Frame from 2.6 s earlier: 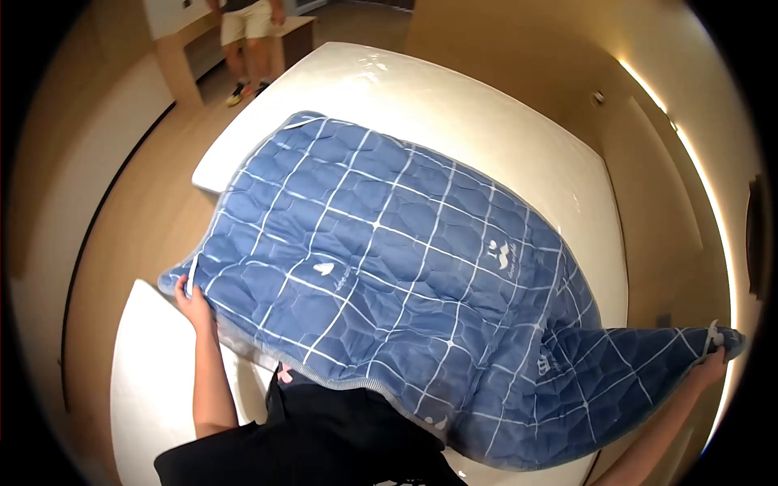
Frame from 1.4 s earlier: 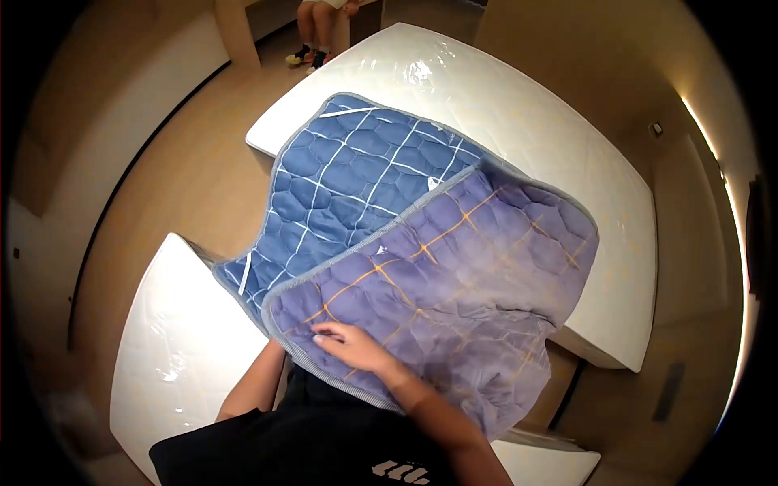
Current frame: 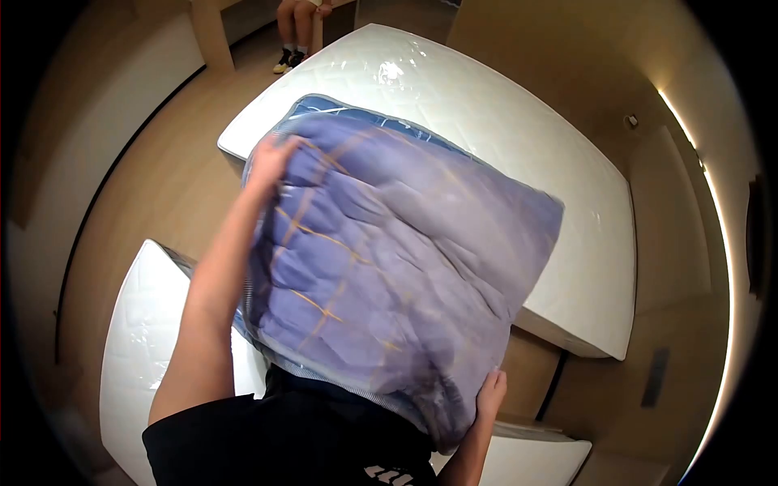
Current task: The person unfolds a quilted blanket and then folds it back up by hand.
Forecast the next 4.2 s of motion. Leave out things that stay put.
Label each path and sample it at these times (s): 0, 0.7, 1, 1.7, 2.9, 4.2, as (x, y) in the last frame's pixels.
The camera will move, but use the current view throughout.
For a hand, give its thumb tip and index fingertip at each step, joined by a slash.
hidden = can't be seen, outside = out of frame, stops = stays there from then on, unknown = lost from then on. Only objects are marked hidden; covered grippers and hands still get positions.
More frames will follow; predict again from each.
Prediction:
blue and purple quilted blanket: (395, 261) (383, 262) (385, 256) (384, 254) (386, 260) (440, 242)
left hand: (298, 140)/(295, 139) (261, 299)/(236, 292) (248, 292)/(225, 283) (248, 309)/(242, 300) (268, 306)/(269, 302) (448, 349)/(468, 327)
right hand: (488, 370)/(488, 375) (478, 369)/(491, 364) (479, 372)/(490, 366) (480, 371)/(490, 366) (480, 369)/(486, 365) (401, 373)/(477, 337)

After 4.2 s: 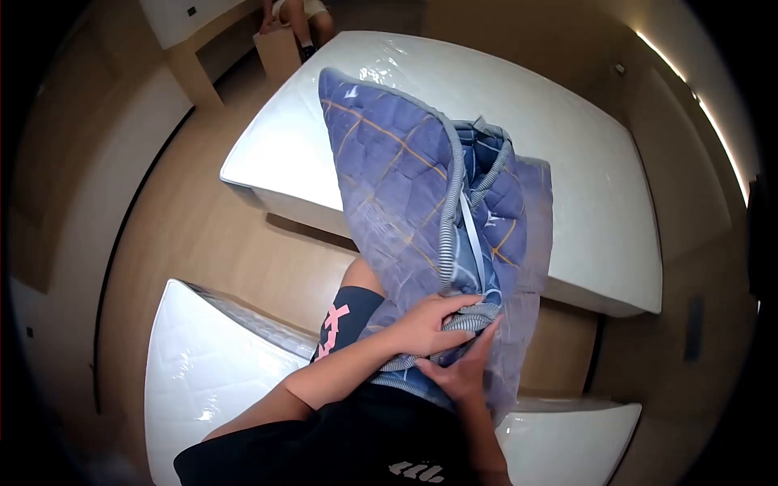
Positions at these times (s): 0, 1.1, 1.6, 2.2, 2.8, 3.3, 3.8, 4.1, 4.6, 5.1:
blue and purple quilted blanket: (438, 225) (476, 245) (471, 243) (476, 244) (449, 261) (449, 251) (432, 249) (416, 258) (410, 251) (391, 232)
left hand: (463, 329)/(480, 303) (462, 314)/(499, 282) (465, 336)/(505, 318) (429, 232)/(427, 215) (399, 181)/(381, 174) (432, 175)/(436, 164) (341, 199)/(338, 187) (329, 240)/(334, 237) (346, 189)/(347, 191) (304, 149)/(298, 146)
right hand: (422, 359)/(492, 312) (501, 309)/(495, 288) (500, 322)/(497, 291) (451, 384)/(448, 362) (408, 432)/(398, 419) (406, 427)/(391, 412) (409, 426)/(393, 408) (409, 424)/(394, 410) (399, 417)/(384, 401) (402, 399)/(389, 386)

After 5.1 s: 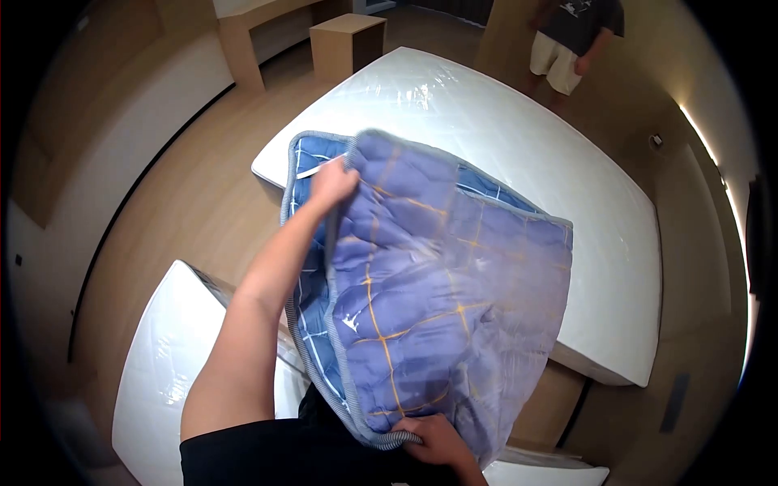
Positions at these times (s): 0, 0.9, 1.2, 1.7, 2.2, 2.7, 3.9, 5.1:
blue and purple quilted blanket: (428, 286) (423, 276) (448, 278) (494, 302) (467, 299) (467, 296) (488, 308) (488, 310)
left hand: (353, 172)/(346, 165) (311, 152)/(294, 141) (291, 158)/(288, 146) (389, 286)/(399, 267) (446, 376)/(462, 357) (528, 444)/(537, 436) outside outside/(485, 485)
right hand: (403, 442)/(394, 429) (431, 450)/(425, 435) (578, 482)/(583, 475) (499, 425)/(505, 407) (456, 394)/(452, 383) (414, 337)/(411, 330) (413, 340)/(413, 334) (415, 343)/(414, 336)

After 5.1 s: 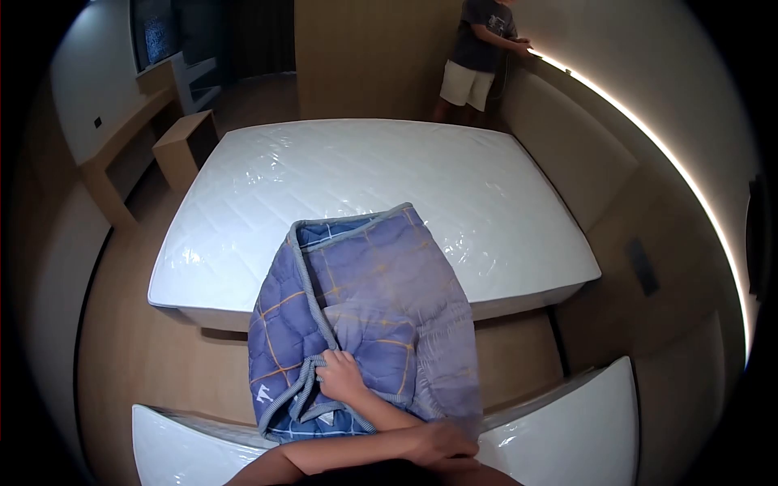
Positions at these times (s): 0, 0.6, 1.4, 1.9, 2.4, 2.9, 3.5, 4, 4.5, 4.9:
blue and purple quilted blanket: (367, 322) (366, 320) (365, 320) (347, 323) (349, 330) (343, 336) (371, 109) (335, 203) (353, 276) (354, 284)
left hand: (465, 463)/(457, 456) (480, 461)/(469, 454) (478, 464)/(479, 458) (325, 394)/(306, 355) (246, 340)/(240, 327) (234, 410)/(228, 400) outside (148, 303)/(152, 291) (198, 356)/(207, 350) (196, 380)/(207, 375)
right hand: (324, 378)/(321, 373) (323, 378)/(321, 375) (326, 378)/(322, 373) (328, 386)/(328, 381) (375, 369)/(370, 363) (487, 408)/(485, 411) outside (577, 264)/(579, 264) (515, 386)/(514, 379) (512, 404)/(514, 395)

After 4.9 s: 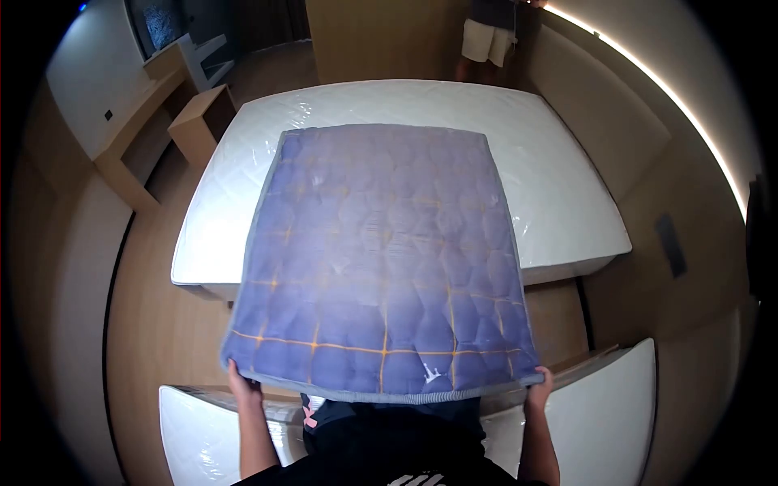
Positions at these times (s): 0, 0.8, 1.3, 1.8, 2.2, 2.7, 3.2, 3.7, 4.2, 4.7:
blue and purple quilted blanket: (383, 255) (389, 259) (389, 253) (391, 252) (389, 250) (405, 247) (417, 238) (429, 238) (418, 211) (420, 213)
left hand: (228, 359)/(238, 352) (238, 353)/(246, 348) (236, 351)/(236, 347) (235, 349)/(238, 348) (252, 357)/(260, 349) (282, 313)/(276, 302) (438, 328)/(444, 305) (444, 327)/(447, 302) (453, 330)/(438, 296) (438, 324)/(435, 295)
right hand: (533, 378)/(535, 370) (534, 352)/(518, 343) (527, 349)/(519, 345) (530, 349)/(521, 343) (527, 352)/(515, 346) (516, 317)/(514, 306) (461, 315)/(451, 301) (450, 326)/(452, 308) (427, 351)/(437, 312) (459, 329)/(458, 318)

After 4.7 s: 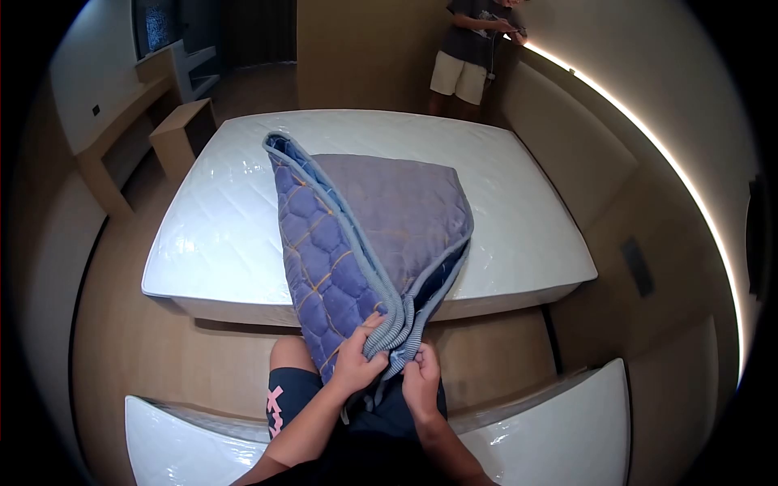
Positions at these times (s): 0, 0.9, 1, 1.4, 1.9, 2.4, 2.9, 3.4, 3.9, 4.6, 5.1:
blue and purple quilted blanket: (371, 249) (346, 256) (348, 255) (303, 266) (324, 314) (328, 313) (333, 312) (328, 313) (342, 314) (333, 314) (327, 323)
left hand: (384, 352)/(382, 326) (365, 373)/(382, 346) (360, 362)/(372, 338) (400, 394)/(413, 370) (266, 355)/(268, 347) (304, 286)/(296, 291) (322, 289)/(307, 291) (296, 298)/(295, 300) (281, 259)/(279, 258) (270, 278)/(265, 280) (252, 336)/(248, 331)
right hand: (406, 357)/(405, 347) (389, 352)/(412, 325) (402, 348)/(417, 318) (372, 333)/(345, 311) (408, 454)/(389, 448) (406, 459)/(392, 439) (404, 460)/(395, 442) (405, 463)/(397, 448) (411, 466)/(404, 449) (434, 449)/(429, 437) (442, 451)/(442, 444)

